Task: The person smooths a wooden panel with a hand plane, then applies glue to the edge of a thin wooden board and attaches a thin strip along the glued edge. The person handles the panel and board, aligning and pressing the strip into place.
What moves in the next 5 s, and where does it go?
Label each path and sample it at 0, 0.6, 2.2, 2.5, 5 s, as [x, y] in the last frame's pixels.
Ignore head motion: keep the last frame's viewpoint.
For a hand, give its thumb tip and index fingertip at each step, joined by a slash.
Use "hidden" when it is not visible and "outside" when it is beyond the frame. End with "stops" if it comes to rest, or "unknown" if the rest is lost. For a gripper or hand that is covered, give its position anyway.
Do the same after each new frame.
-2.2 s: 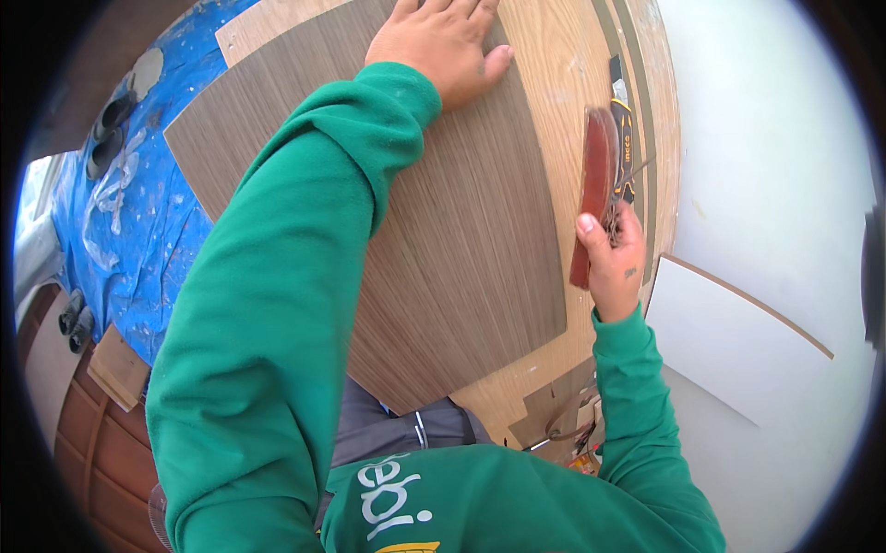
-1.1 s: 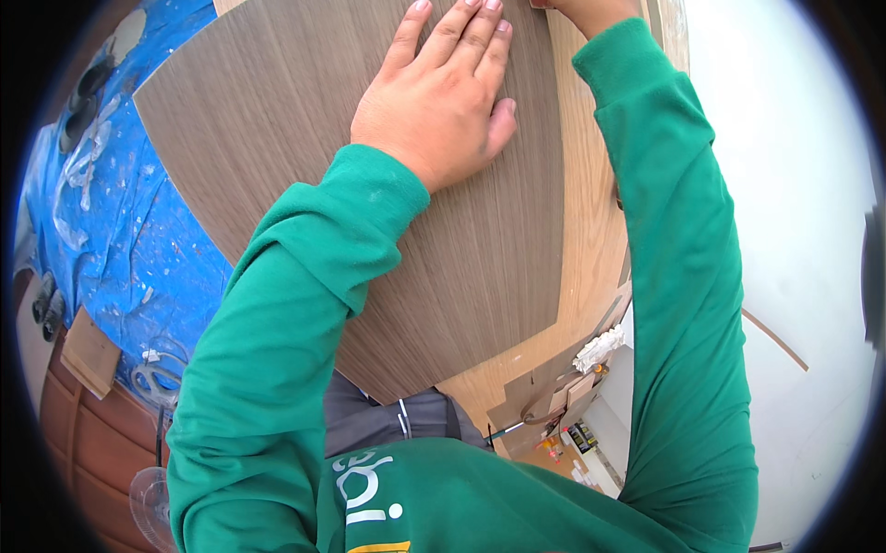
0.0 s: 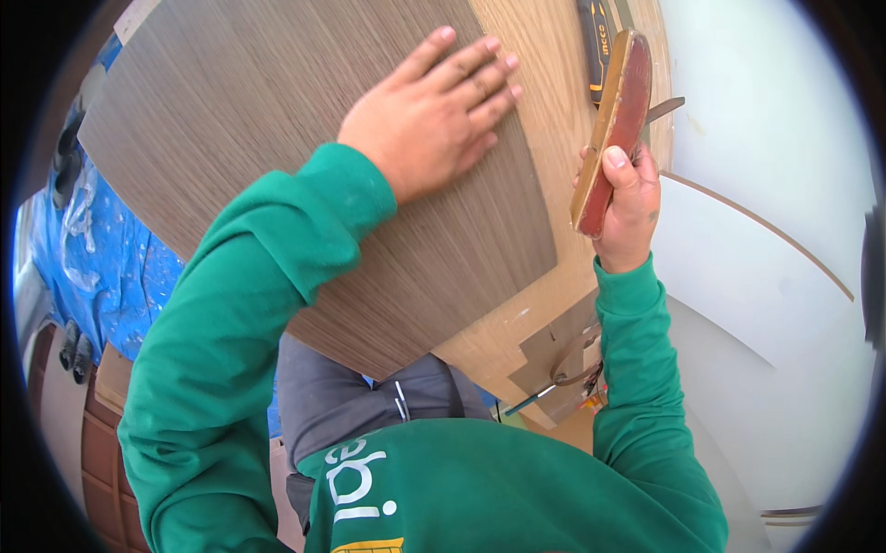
reddish-brown wooden hand plane: [616, 131] [601, 154] [589, 218] [602, 205] [552, 224]
left hand: [485, 129]/[514, 83] [478, 102]/[496, 45] [448, 26]/outside [442, 22]/outside unknown
right hand: [612, 143]/[602, 131] [598, 167]/[588, 154] [579, 233]/[580, 212] [591, 219]/[597, 197] [533, 210]/[563, 173]

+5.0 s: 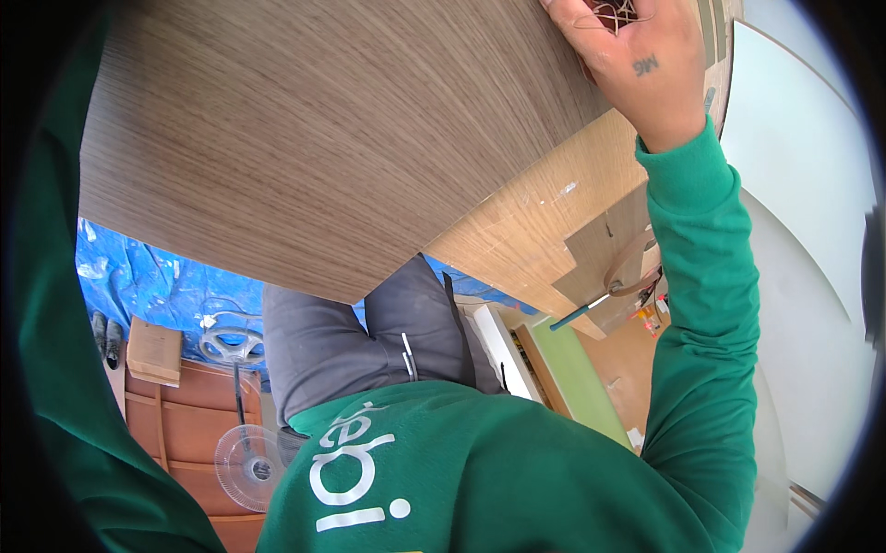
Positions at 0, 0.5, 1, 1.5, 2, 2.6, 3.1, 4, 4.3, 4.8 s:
reddish-brown wooden hand plane: [598, 11] [610, 40] [655, 186] [664, 137] [593, 17] [609, 66] [656, 172] outside [582, 5] [611, 59]
right hand: outside [586, 79]/[633, 32] [629, 213]/[659, 188] [630, 164]/[663, 137] [574, 69]/[622, 22] [586, 115]/[635, 71] [629, 194]/[659, 175] [554, 36]/outside [564, 61]/[617, 16] [588, 121]/[637, 77]

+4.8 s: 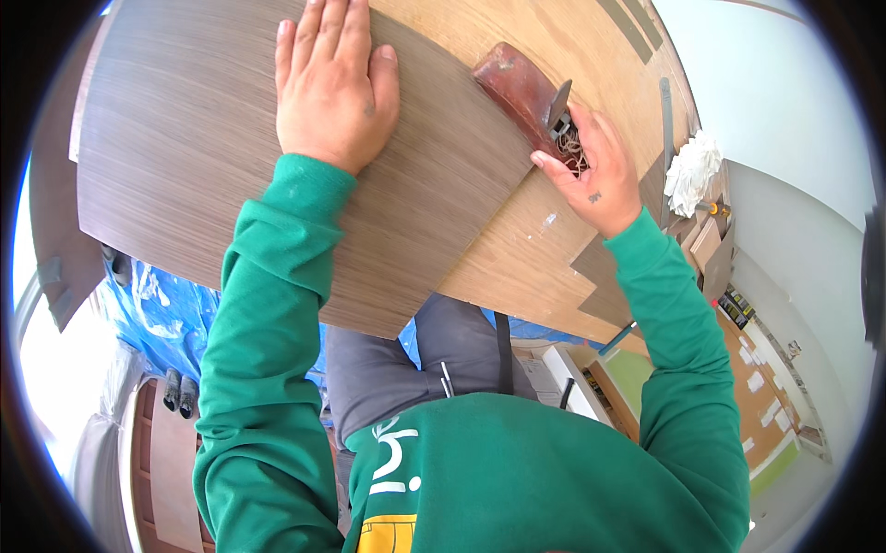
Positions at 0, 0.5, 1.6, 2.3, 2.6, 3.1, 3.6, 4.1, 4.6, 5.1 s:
reddish-brown wooden hand plane: [533, 105] [615, 151] [604, 121] stops
left hand: [377, 52]/outside [445, 97]/[461, 49] [464, 74]/[458, 26] [478, 71]/[470, 23] [481, 71]/[470, 22] [476, 70]/[467, 25] [528, 138]/[534, 129] [518, 137]/[520, 130] [517, 137]/[515, 130] [441, 24]/[450, 5]
right hand: [542, 160]/[569, 107] [606, 187]/[637, 158] [549, 145]/[547, 140] [557, 134]/[548, 133] [565, 145]/[555, 137] [549, 138]/[542, 138] [533, 154]/[542, 149] [531, 156]/[544, 147] [527, 158]/[542, 146] [539, 153]/[545, 148]

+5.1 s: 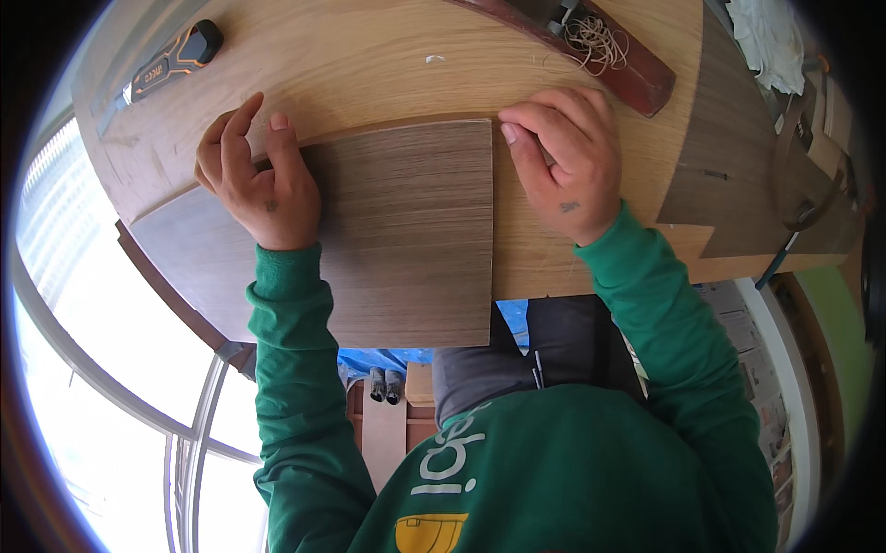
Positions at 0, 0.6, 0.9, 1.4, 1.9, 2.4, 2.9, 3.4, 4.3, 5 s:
reddish-brown wooden hand plane: [570, 30] [570, 30] [570, 30] [570, 30] [570, 30] [570, 30] [570, 30] [570, 30] outside [572, 57]
left hand: [291, 108]/[278, 88] [298, 100]/[284, 83] [305, 95]/[284, 82] [321, 88]/[289, 74] [319, 88]/[291, 76] [316, 89]/[289, 75] [318, 88]/[288, 76] [324, 87]/[291, 70] [411, 389]/[409, 383] [394, 374]/[388, 362]
right hand: [511, 124]/[507, 117] [506, 121]/[500, 121] [513, 120]/[506, 117] [512, 117]/[510, 121] [517, 119]/[513, 110] [507, 113]/[503, 110] [489, 115]/[506, 123] [554, 154]/[582, 181] [558, 4]/outside [699, 250]/[696, 254]

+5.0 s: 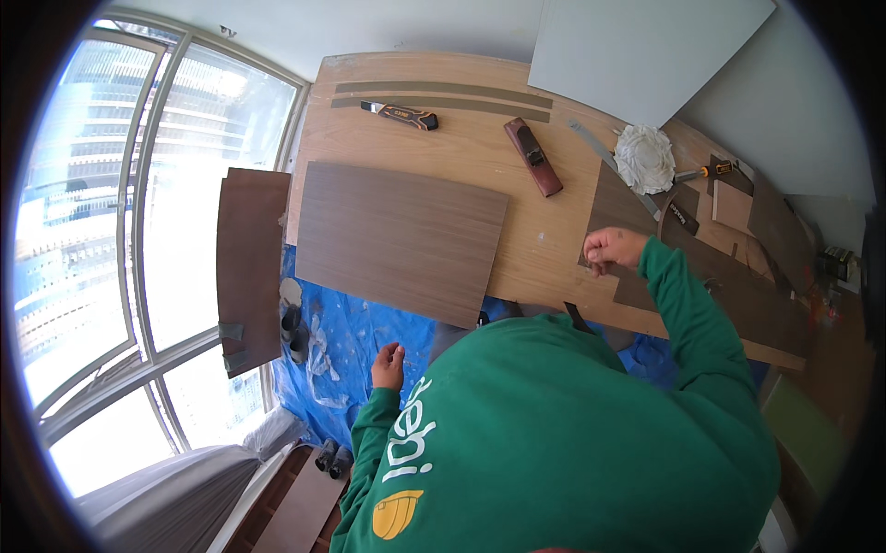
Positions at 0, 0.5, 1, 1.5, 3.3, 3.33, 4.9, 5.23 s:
brown wood-grain laminated panel: [399, 239] [399, 239] [399, 239] [399, 237] [334, 161] [336, 164] [297, 310] [301, 316]
left hand: [401, 348]/[397, 344] [428, 315]/[441, 299] outside/[301, 551] [404, 296]/[407, 301] [175, 267]/[199, 220] [169, 268]/[195, 227] [221, 381]/[207, 339] [226, 393]/[222, 341]
right hand: [589, 255]/[590, 260] [618, 384]/[620, 388] [586, 257]/[587, 259] [551, 250]/[553, 247] [391, 195]/[393, 139] [410, 203]/[411, 146] [448, 443]/[420, 334] [449, 436]/[430, 361]

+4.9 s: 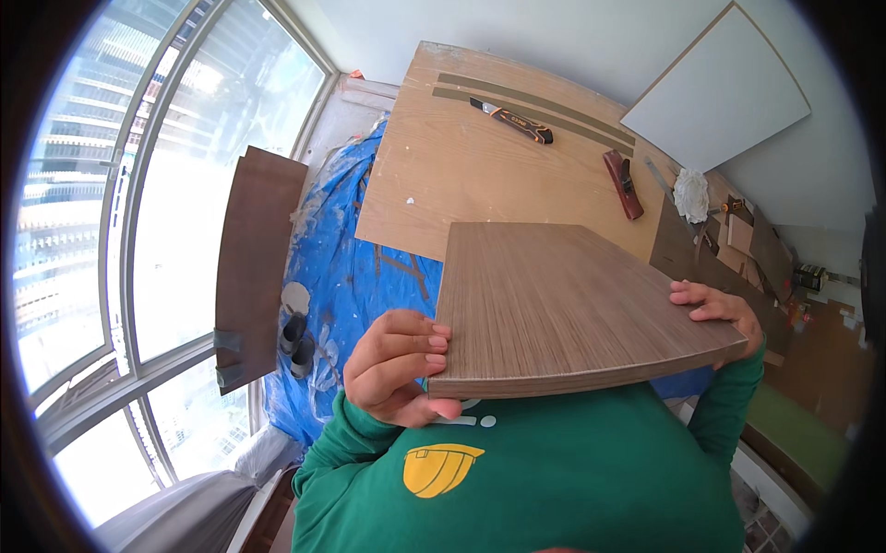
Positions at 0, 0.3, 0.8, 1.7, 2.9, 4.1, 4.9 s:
brown wood-grain laminated panel: [554, 304] [551, 312] [551, 318] [550, 42] [613, 207] [617, 209] [610, 219]
left hand: [470, 414]/[437, 354] [467, 430]/[443, 354] [434, 244]/[454, 255] outside [464, 172]/[470, 136] [463, 163]/[470, 147] [458, 190]/[463, 142]
right hand: [716, 381]/[695, 310] [708, 380]/[691, 331] [701, 291]/[677, 286] [674, 118]/[663, 100] [761, 277]/[725, 229] [771, 275]/[729, 233] [772, 281]/[724, 243]

